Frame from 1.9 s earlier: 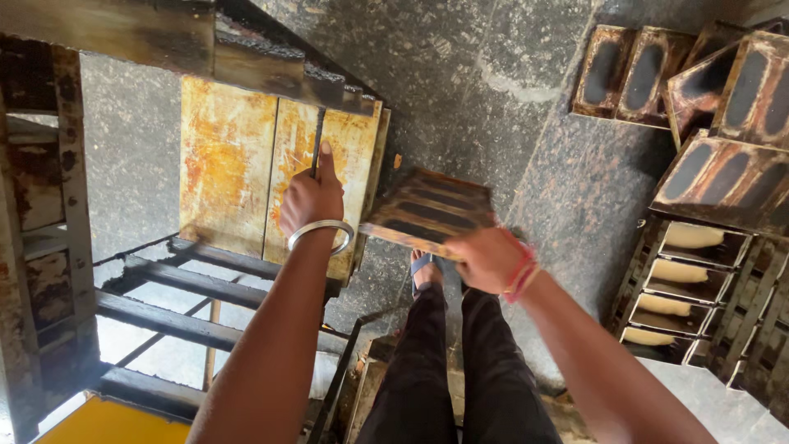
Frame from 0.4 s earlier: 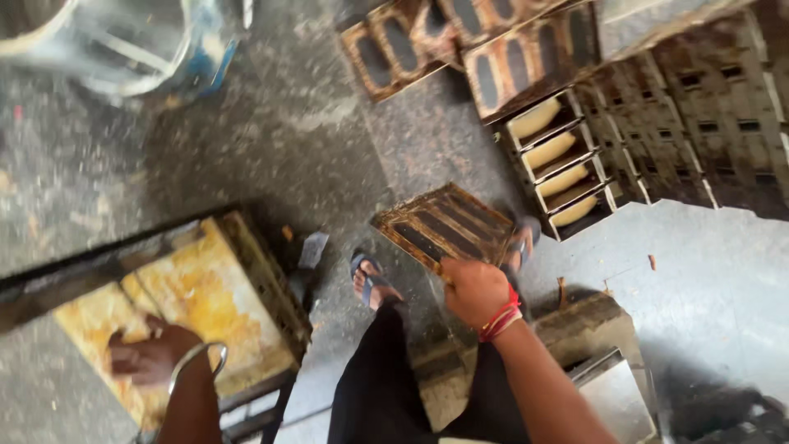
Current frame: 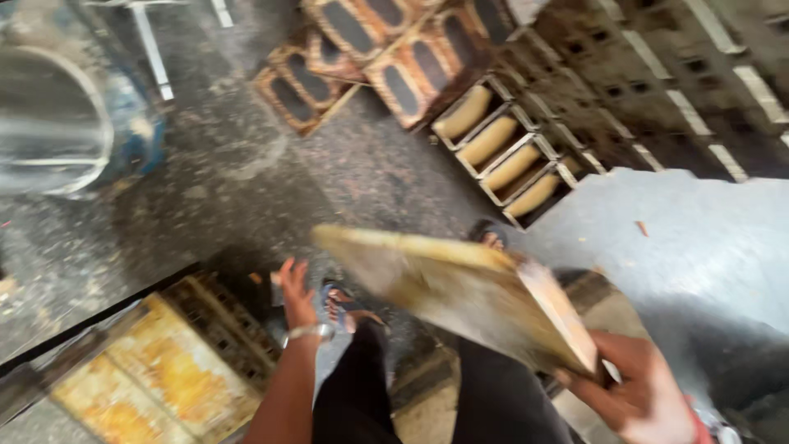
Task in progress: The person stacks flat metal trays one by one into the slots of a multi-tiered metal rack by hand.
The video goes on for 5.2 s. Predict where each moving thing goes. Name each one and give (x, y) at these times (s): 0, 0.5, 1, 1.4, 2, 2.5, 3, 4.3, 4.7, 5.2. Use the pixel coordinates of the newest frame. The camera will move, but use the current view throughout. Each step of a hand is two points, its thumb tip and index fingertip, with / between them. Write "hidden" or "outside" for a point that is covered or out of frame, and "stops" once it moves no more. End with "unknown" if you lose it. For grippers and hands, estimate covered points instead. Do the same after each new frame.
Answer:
yellow-stained flat metal tray lid: (462, 296) (581, 260) (512, 150) (502, 143) (516, 151) (497, 169) (495, 198) (485, 192) (483, 195) (473, 204)
left hand: (277, 278)/(291, 260) (533, 188)/(525, 193) (493, 93)/(483, 76) (468, 102)/(446, 85) (489, 122)/(459, 101) (471, 161)/(437, 134) (443, 181)/(416, 180) (444, 218)/(461, 224) (451, 224)/(470, 226) (435, 231)/(455, 231)
right hand: (561, 376)/(558, 350) (674, 316)/(629, 321) (579, 216)/(569, 229) (573, 203)/(576, 223) (560, 198)/(550, 209) (537, 215)/(536, 230) (557, 200)/(557, 221) (490, 156)/(493, 164) (493, 153)/(495, 164) (500, 169)/(510, 182)

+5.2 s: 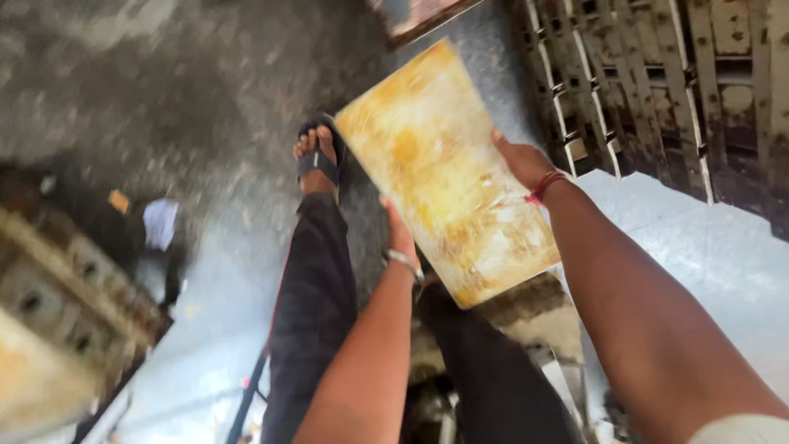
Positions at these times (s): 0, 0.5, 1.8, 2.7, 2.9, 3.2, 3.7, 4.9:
yellow-stained flat metal tray lid: (446, 173) (327, 249) outside outside outside outside outside outside
left hand: (385, 199)/(412, 201) (178, 302)/(231, 301) outside outside outside outside outside outside
right hand: (500, 134)/(503, 155) (432, 238)/(400, 233) (64, 274)/(60, 287) (28, 288)/(26, 306) outside/(8, 315) outside outside outside

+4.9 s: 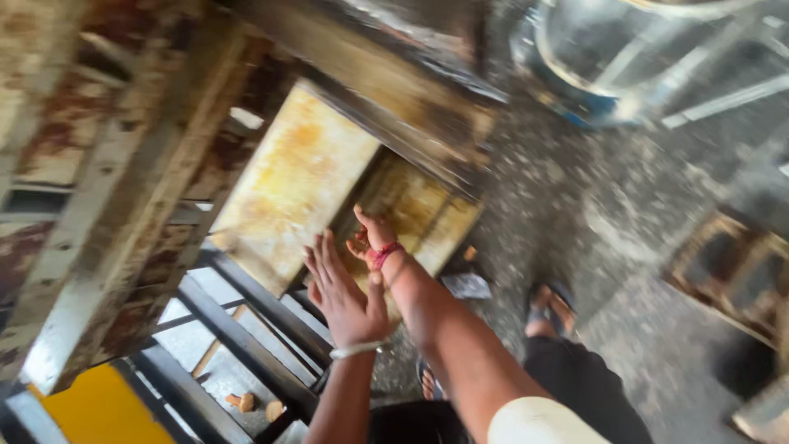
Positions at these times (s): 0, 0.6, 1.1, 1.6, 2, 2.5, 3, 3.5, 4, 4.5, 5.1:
left hand: (379, 267)/(327, 234) (393, 255)/(347, 239) unknown
right hand: (360, 208)/(362, 220) (701, 421)/(698, 427) outside outside outside unknown

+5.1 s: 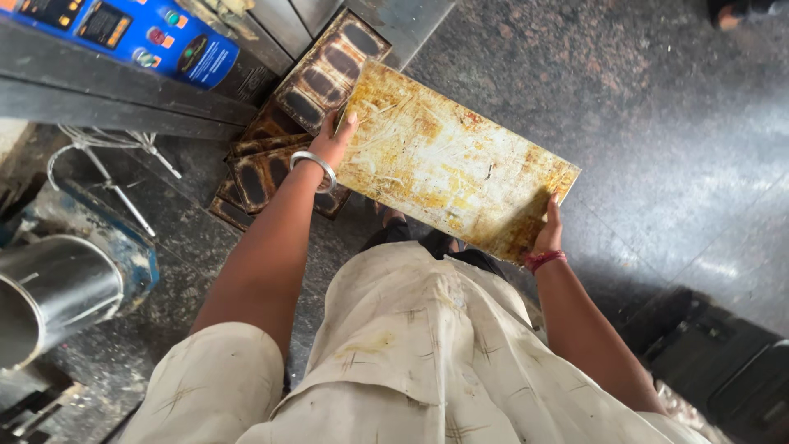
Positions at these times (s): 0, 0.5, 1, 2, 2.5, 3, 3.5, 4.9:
yellow-stained flat metal tray lid: (454, 160) (454, 206) (411, 324) (273, 372) (251, 390) (248, 381) (234, 406) outside
left hand: (355, 116)/(331, 111) (338, 233)/(320, 209) outside/(334, 432) outside/(295, 438) outside/(298, 439) outside/(291, 440) outside/(302, 426) outside
right hand: (555, 198)/(534, 199) (574, 218)/(544, 213) (460, 262)/(450, 262) (213, 370)/(228, 358) (168, 395)/(193, 383) (143, 386)/(162, 372) (193, 431)/(216, 412) (260, 312)/(269, 310)

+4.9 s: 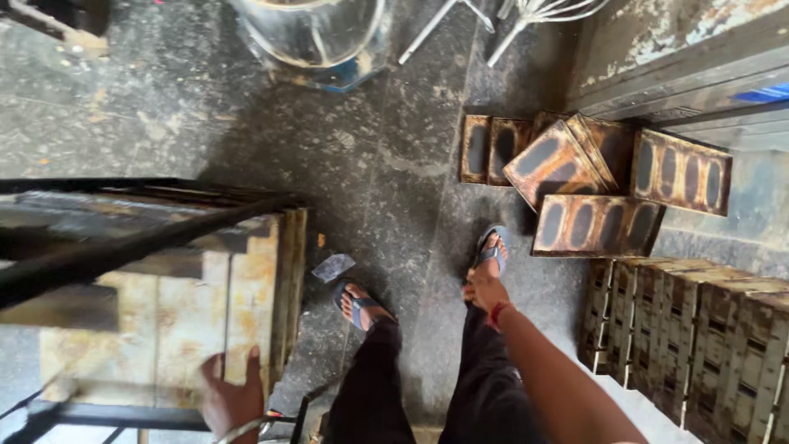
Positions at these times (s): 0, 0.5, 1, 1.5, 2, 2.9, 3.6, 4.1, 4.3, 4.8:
yellow-stained flat metal tray lid: (682, 173) (682, 173) (682, 173) (677, 168) (652, 190) outside outside outside outside outside
left hand: (251, 346)/(226, 363) (522, 223)/(524, 225) (616, 174)/(613, 175) (605, 195)/(589, 180) (557, 180)/(586, 213) (578, 224)/(570, 239) (533, 313)/(522, 338) outside outside outside
right hand: (470, 271)/(463, 274) (563, 270)/(557, 269) (620, 248)/(616, 249) (626, 188)/(635, 183) (608, 225)/(620, 213) outside outside outside outside outside

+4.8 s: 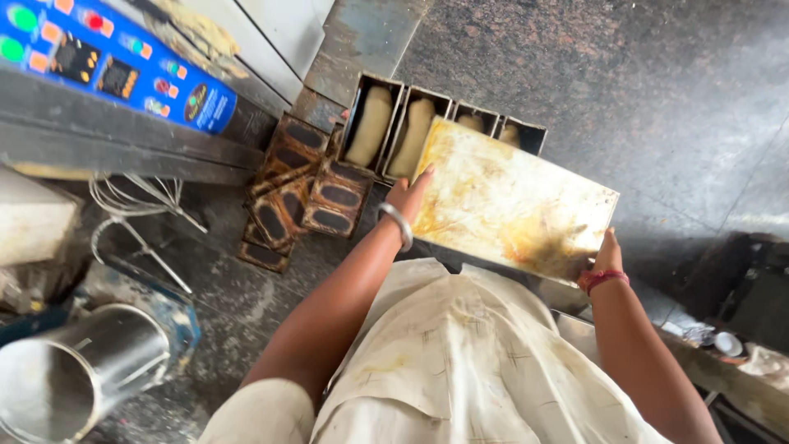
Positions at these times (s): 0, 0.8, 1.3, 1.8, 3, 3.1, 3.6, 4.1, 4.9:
yellow-stained flat metal tray lid: (512, 201) (436, 133) (443, 133) (449, 127) (449, 127) (449, 127) (458, 129) (444, 131) (439, 131)
left hand: (431, 170)/(421, 187) (367, 134)/(329, 129) (373, 132)/(337, 125) (387, 62)/(367, 43) unknown
right hand: (611, 228)/(588, 233) (503, 181)/(528, 178) (507, 166)/(543, 179) (517, 183)/(545, 168) (532, 182)/(544, 158) (533, 181)/(544, 157) (535, 155)/(555, 138) (568, 98)/(540, 119) (550, 104)/(546, 115)

